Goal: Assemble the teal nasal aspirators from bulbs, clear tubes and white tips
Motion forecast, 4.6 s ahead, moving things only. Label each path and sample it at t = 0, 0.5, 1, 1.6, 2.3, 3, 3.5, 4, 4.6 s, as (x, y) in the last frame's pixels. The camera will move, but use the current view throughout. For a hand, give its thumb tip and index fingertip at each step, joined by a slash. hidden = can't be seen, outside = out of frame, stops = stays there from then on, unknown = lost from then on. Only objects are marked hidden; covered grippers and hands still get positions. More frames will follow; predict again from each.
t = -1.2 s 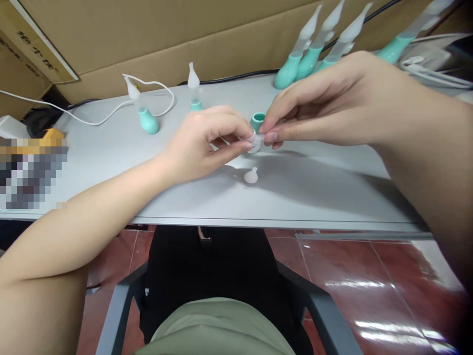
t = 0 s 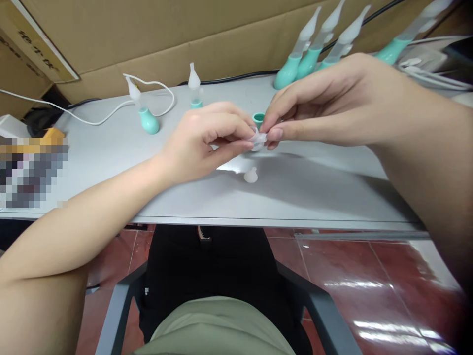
clear plastic tube: (257, 141) (257, 142) (258, 142) (257, 140) (257, 146) (253, 130) (257, 136) (261, 142) (282, 104)
left hand: (263, 144)/(254, 149) (248, 149)/(255, 149) (246, 152)/(242, 145) (236, 152)/(234, 142) (241, 151)/(249, 148) (240, 144)/(235, 134) (242, 153)/(246, 140) (247, 149)/(263, 144) (271, 127)/(244, 94)
right hand: (251, 142)/(266, 137) (260, 146)/(261, 142) (272, 141)/(263, 140) (263, 144)/(260, 138) (253, 156)/(265, 144) (241, 143)/(263, 130) (255, 150)/(263, 132) (247, 159)/(270, 134) (265, 132)/(265, 120)

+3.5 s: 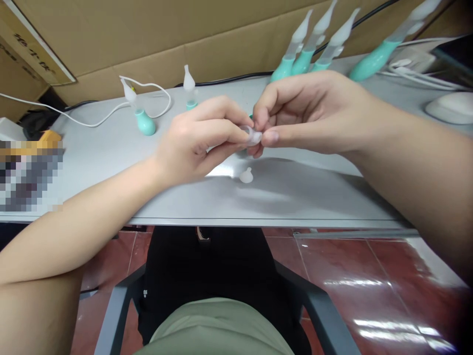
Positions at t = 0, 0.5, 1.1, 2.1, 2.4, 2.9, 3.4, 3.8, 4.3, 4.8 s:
teal aspirator bulb: (252, 121) (252, 121) (252, 121) (234, 137) (222, 126) (223, 133) (221, 134) stops
clear plastic tube: (252, 136) (255, 142) (273, 105) (259, 102) (255, 110) (251, 121) (248, 122) (245, 124) (245, 129) (245, 128)
left hand: (237, 153)/(242, 140) (241, 149)/(258, 144) (265, 127)/(238, 95) (254, 132)/(232, 128) (265, 122)/(242, 133) (243, 133)/(231, 137) (240, 134)/(229, 140) (242, 135)/(228, 141) (237, 140)/(223, 146) (235, 140)/(229, 145)
right hand: (248, 150)/(258, 132) (241, 159)/(265, 135) (257, 133)/(259, 121) (243, 102)/(253, 105) (246, 126)/(254, 113) (239, 128)/(246, 125) (234, 128)/(248, 121) (233, 131)/(249, 123) (228, 136)/(247, 128) (229, 134)/(239, 130)

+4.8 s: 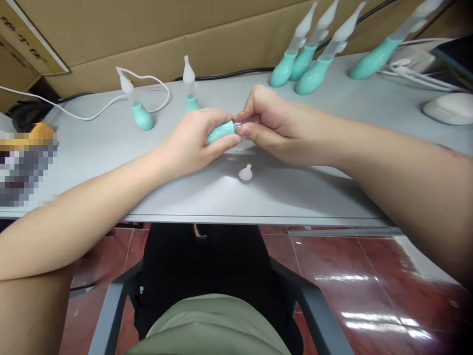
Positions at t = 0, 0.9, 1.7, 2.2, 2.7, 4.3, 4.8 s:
teal aspirator bulb: (220, 132) (210, 129) (209, 131) (211, 138) (213, 140) (232, 99) (220, 98)
clear plastic tube: (245, 124) (232, 121) (228, 123) (230, 129) (231, 131) (246, 72) (230, 77)
white aspirator tip: (246, 173) (243, 174) (247, 115) (245, 124) (243, 127) (257, 47) (233, 59)
left hand: (234, 137)/(228, 142) (229, 127)/(224, 130) (235, 127)/(230, 132) (234, 133)/(229, 142) (232, 135)/(228, 144) (228, 147)/(233, 145) (217, 154)/(224, 158)
right hand: (228, 130)/(238, 126) (243, 171)/(241, 176) (239, 123)/(260, 117) (236, 130)/(243, 123) (234, 130)/(247, 129) (239, 97)/(244, 93) (228, 114)/(238, 100)

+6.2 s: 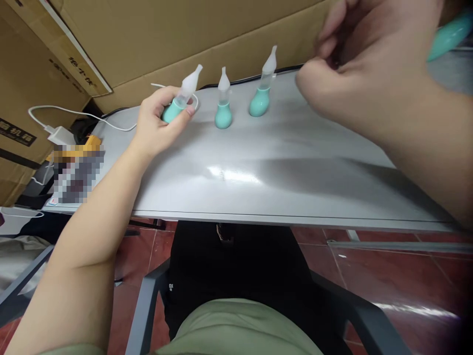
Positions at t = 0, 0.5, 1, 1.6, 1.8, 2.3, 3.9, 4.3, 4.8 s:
teal aspirator bulb: (172, 111) (210, 140) (211, 147) (211, 151) (212, 153) (208, 154) hidden hidden hidden
clear plastic tube: (183, 98) (226, 134) (228, 141) (229, 146) (230, 148) (232, 151) (206, 135) (195, 137) (198, 143)
white aspirator tip: (191, 81) (244, 129) (244, 135) (247, 138) (247, 139) (247, 139) (225, 123) (202, 129) (203, 134)
left hand: (194, 104)/(188, 109) (218, 145)/(200, 144) (221, 157)/(215, 158) (218, 164)/(224, 165) (224, 169)/(224, 168) (222, 173)/(218, 169) (237, 153)/(215, 149) (208, 157)/(197, 148) (210, 156)/(196, 155)
right hand: (232, 107)/(250, 87) (217, 145)/(222, 137) (215, 151)/(230, 144) (217, 161)/(234, 149) (220, 161)/(234, 151) (222, 160)/(236, 153) (191, 138)/(213, 126) (185, 139)/(198, 134) (184, 146)/(205, 139)

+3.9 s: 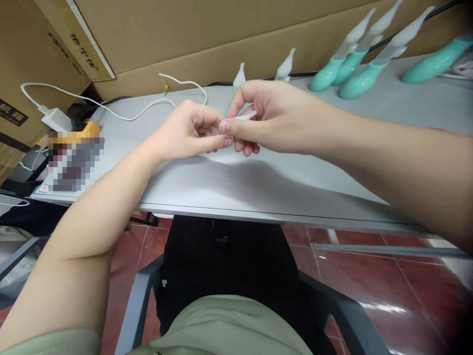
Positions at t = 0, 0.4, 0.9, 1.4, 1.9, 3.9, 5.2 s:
teal aspirator bulb: hidden hidden hidden (194, 127) (195, 159) (194, 165) (214, 112)
clear plastic tube: (220, 129) (207, 131) (208, 137) (215, 141) (217, 130) hidden (185, 119)
white aspirator tip: (242, 118) (216, 122) (216, 129) (224, 124) (230, 113) (207, 134) (201, 152)
left hand: (251, 149)/(225, 145) (218, 152)/(205, 143) (220, 152)/(203, 150) (198, 139)/(201, 117) (197, 174)/(196, 158) unknown
right hand: (203, 131)/(227, 121) (195, 132)/(210, 128) (194, 139)/(216, 134) (207, 133)/(218, 132) (223, 120)/(225, 119) (197, 138)/(202, 137) (199, 125)/(212, 118)

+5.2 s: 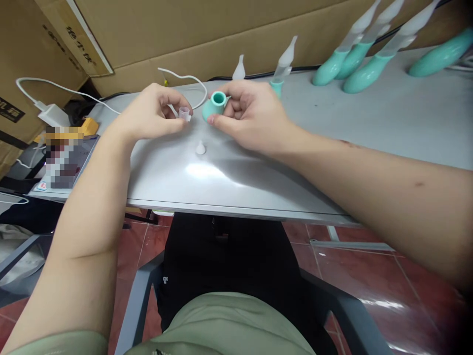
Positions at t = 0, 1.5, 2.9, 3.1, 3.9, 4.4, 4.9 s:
teal aspirator bulb: (214, 106) (203, 108) (203, 108) (203, 108) hidden hidden hidden
clear plastic tube: (184, 114) (199, 122) stops
left hand: (193, 129)/(186, 122) (211, 133)/(201, 127) (214, 137)/(202, 127) (213, 138)/(204, 128) (216, 124)/(210, 127) (218, 129)/(203, 132) (209, 125)/(198, 130)
right hand: (199, 120)/(212, 112) (191, 124)/(209, 122) (192, 123)/(210, 126) (201, 122)/(211, 127) (199, 121)/(211, 124) (201, 126)/(212, 127) (206, 119)/(206, 126)

